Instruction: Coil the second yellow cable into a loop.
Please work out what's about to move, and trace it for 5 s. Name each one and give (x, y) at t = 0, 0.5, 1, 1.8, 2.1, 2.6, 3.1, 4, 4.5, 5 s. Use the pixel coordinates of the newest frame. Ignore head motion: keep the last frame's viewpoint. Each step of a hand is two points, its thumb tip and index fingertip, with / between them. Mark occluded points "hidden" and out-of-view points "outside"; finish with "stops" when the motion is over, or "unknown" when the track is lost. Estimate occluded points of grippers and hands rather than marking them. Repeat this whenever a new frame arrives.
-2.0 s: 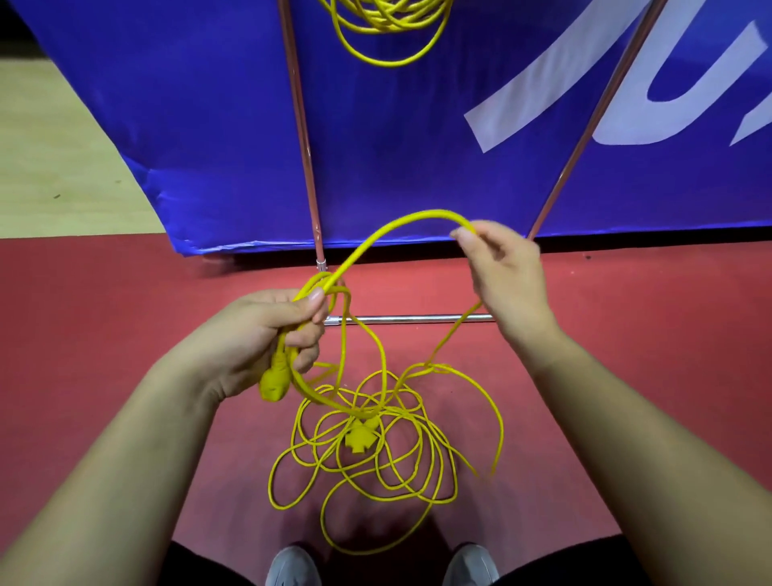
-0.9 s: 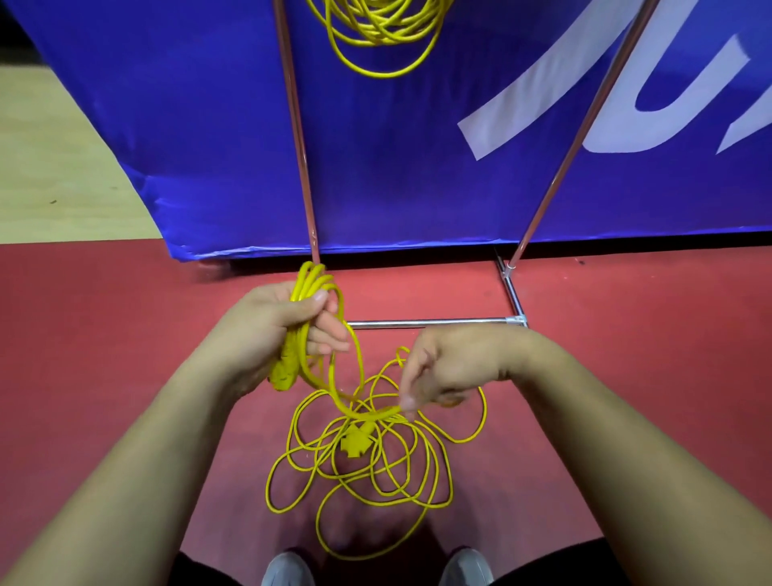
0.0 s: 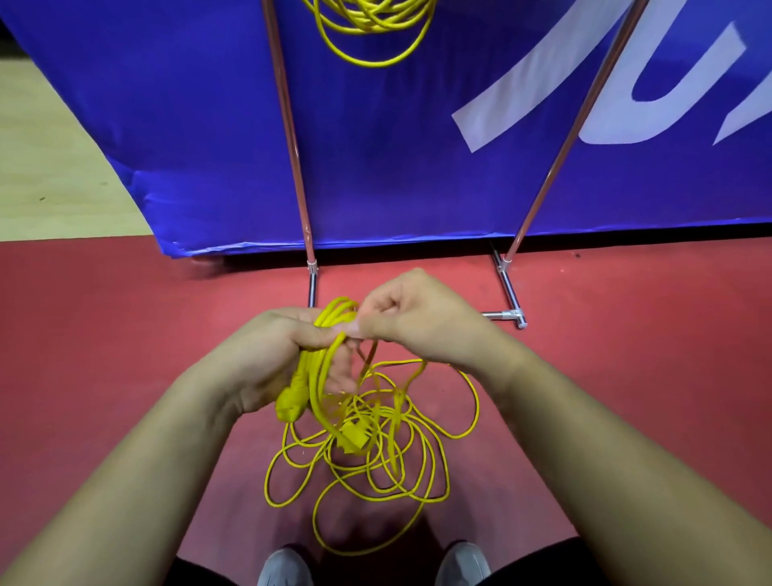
yellow extension cable with plug: (359, 417) (354, 413) (355, 419) (354, 416) (355, 401) (332, 396) (336, 416) (358, 421) (360, 410) (362, 412)
left hand: (348, 333)/(361, 345) (325, 344)/(337, 351) (327, 319)/(317, 326) (330, 299)/(329, 321) (297, 287)/(296, 300) (263, 282)/(259, 295) (310, 307)/(312, 321) (320, 311)/(296, 322) (317, 338)/(308, 338) (323, 315)/(310, 332)
right hand: (348, 328)/(362, 338) (411, 295)/(408, 308) (380, 360)/(402, 364) (397, 333)/(409, 324) (441, 329)/(424, 303) (423, 337)/(417, 335) (418, 294)/(405, 307) (381, 339)/(402, 346) (415, 318)/(434, 323) (415, 317)/(425, 324)

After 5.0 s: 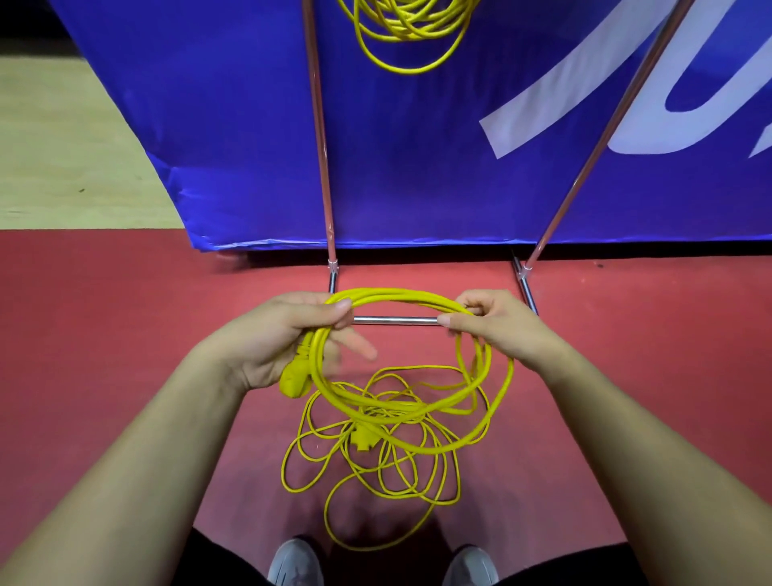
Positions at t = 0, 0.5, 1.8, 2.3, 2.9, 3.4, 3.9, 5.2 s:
yellow extension cable with plug: (386, 408) (362, 384) (364, 382) (384, 383) (383, 399) (382, 394) (388, 410) (391, 406)
left hand: (356, 312)/(341, 328) (311, 274)/(293, 289) (350, 289)/(355, 301) (381, 288)/(386, 305) (376, 301)/(383, 314) (356, 300)/(359, 317) (385, 343)/(395, 360) (372, 341)/(385, 355)
right hand: (439, 319)/(448, 326) (460, 321)/(462, 330) (400, 360)/(403, 386) (430, 295)/(432, 307) (398, 310)/(399, 292) (430, 324)/(427, 332) (420, 333)/(417, 335) (438, 303)/(432, 308)

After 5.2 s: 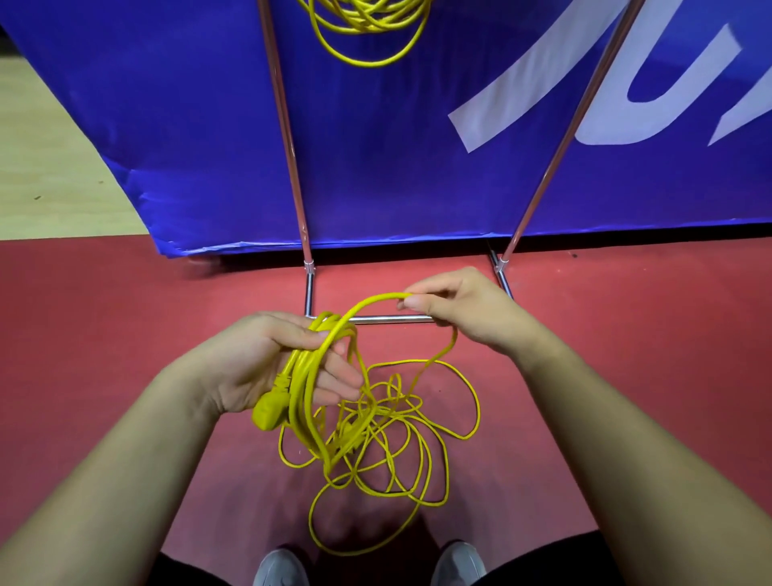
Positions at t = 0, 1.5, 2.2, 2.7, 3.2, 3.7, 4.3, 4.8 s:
yellow extension cable with plug: (359, 411) (339, 402) (346, 401) (355, 417) (344, 402) (353, 407) (359, 413) (366, 407)
left hand: (335, 345)/(350, 358) (285, 288)/(283, 303) (322, 318)/(315, 340) (354, 350)/(361, 367) (297, 305)/(284, 311) (334, 337)/(342, 351) (344, 346)/(353, 364) (331, 319)/(317, 334)
right hand: (407, 301)/(401, 307) (427, 334)/(428, 348) (418, 318)/(415, 317) (358, 361)/(362, 369) (418, 314)/(417, 317) (371, 326)/(371, 338) (389, 323)/(390, 325) (409, 346)/(420, 344)

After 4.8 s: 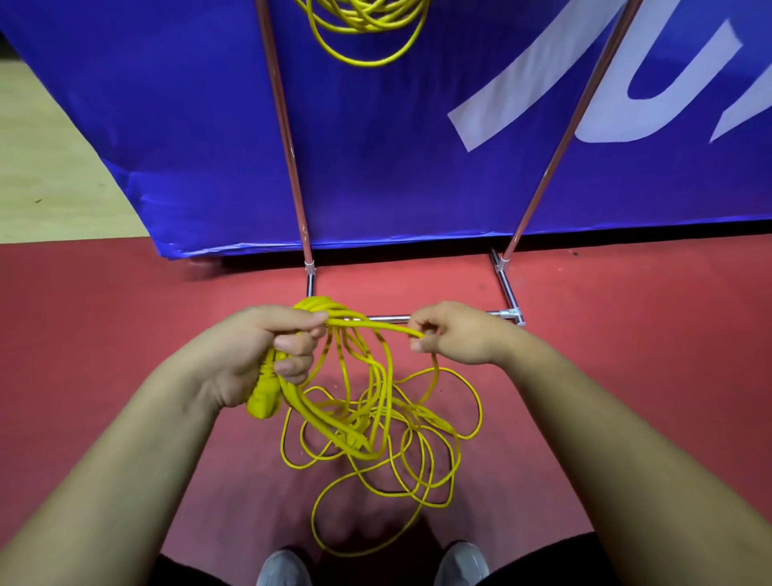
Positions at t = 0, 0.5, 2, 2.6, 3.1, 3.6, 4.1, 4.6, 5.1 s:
yellow extension cable with plug: (368, 408) (355, 402) (358, 399) (362, 406) (342, 401) (344, 407) (363, 401) (358, 405) (360, 415)
left hand: (332, 320)/(318, 336) (314, 323)/(325, 335) (336, 296)/(348, 315) (335, 307)/(341, 327) (315, 318)/(333, 338) (333, 337)/(341, 349) (344, 318)/(338, 329) (324, 321)/(350, 342) (367, 351)/(349, 360)
right hand: (410, 346)/(422, 345) (436, 299)/(434, 307) (377, 287)/(387, 301) (356, 304)/(373, 321) (409, 299)/(403, 306) (414, 319)/(412, 326) (366, 316)/(378, 321) (388, 324)/(381, 326) (364, 355)/(334, 312)

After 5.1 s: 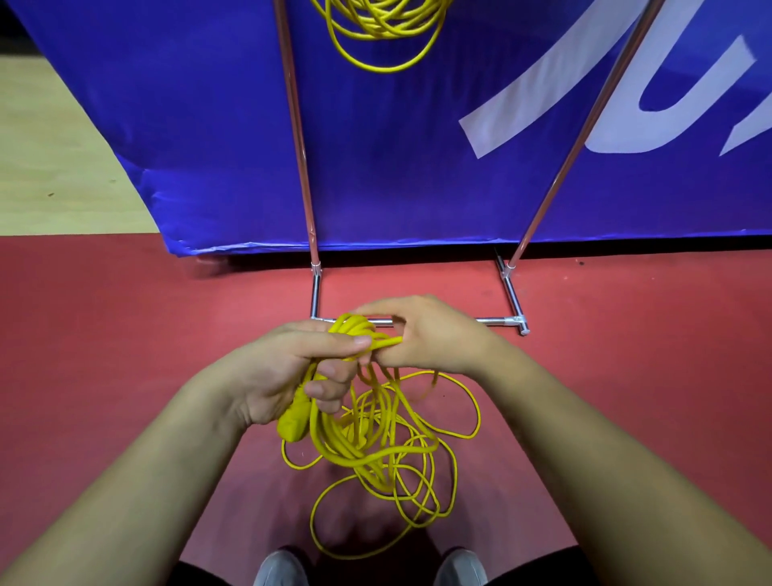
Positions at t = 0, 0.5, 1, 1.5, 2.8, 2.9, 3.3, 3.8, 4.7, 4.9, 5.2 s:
yellow extension cable with plug: (368, 417) (370, 414) (371, 418) (376, 416) (340, 354) (329, 355) (339, 364) (333, 374) (349, 397) (354, 399) (344, 400)
left hand: (378, 354)/(360, 362) (359, 386)/(338, 374) (336, 345)/(354, 310) (362, 329)/(338, 322) (317, 281)/(304, 290) (310, 292)/(288, 267) (282, 272)/(297, 257) (304, 293)/(315, 289) (363, 334)/(371, 307) (353, 329)/(363, 302) (345, 347)/(350, 326)
right hand: (372, 357)/(343, 314) (372, 368)/(380, 336) (389, 344)/(398, 339) (407, 330)/(409, 324) (429, 361)/(442, 367) (432, 353)/(443, 362) (430, 338)/(436, 348) (417, 323)/(422, 329) (382, 320)/(385, 331) (370, 339)/(385, 350) (416, 312)/(415, 320)

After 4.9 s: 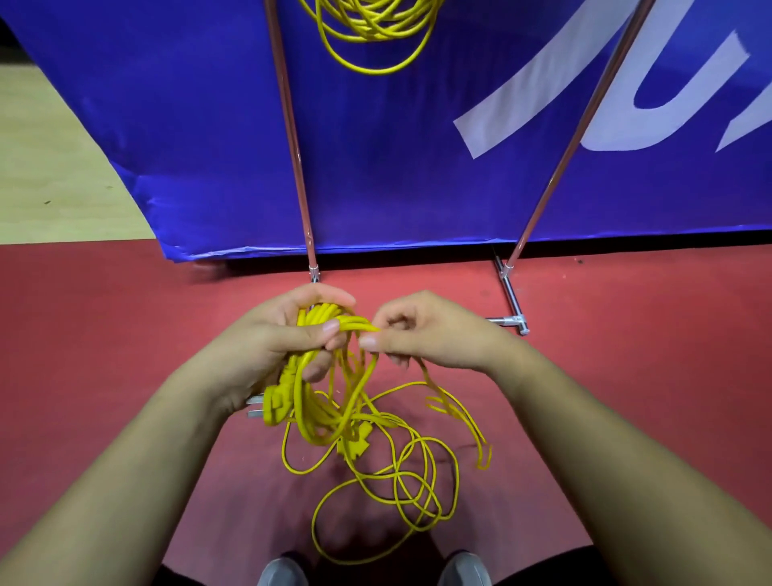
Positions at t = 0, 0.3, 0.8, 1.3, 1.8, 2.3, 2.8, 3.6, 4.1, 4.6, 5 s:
yellow extension cable with plug: (350, 405) (340, 405) (355, 410) (365, 412) (362, 404) (360, 408) (355, 415) (371, 410) (375, 411) (367, 410) (368, 411)
left hand: (347, 335)/(358, 306) (340, 352)/(346, 330) (348, 349)/(350, 324) (339, 346)/(337, 318) (339, 341)/(340, 308) (346, 361)/(362, 329) (309, 369)/(336, 338) (358, 345)/(352, 341) (333, 324)/(326, 322) (324, 376)/(311, 364) (358, 358)/(348, 366)
right hand: (366, 343)/(382, 354) (412, 315)/(411, 323) (367, 366)/(368, 313) (376, 351)/(382, 354) (389, 339)/(395, 340) (392, 357)/(389, 342) (357, 371)/(347, 358) (401, 344)/(395, 345) (413, 367)/(407, 354) (427, 354)/(440, 355) (418, 347)/(424, 344)

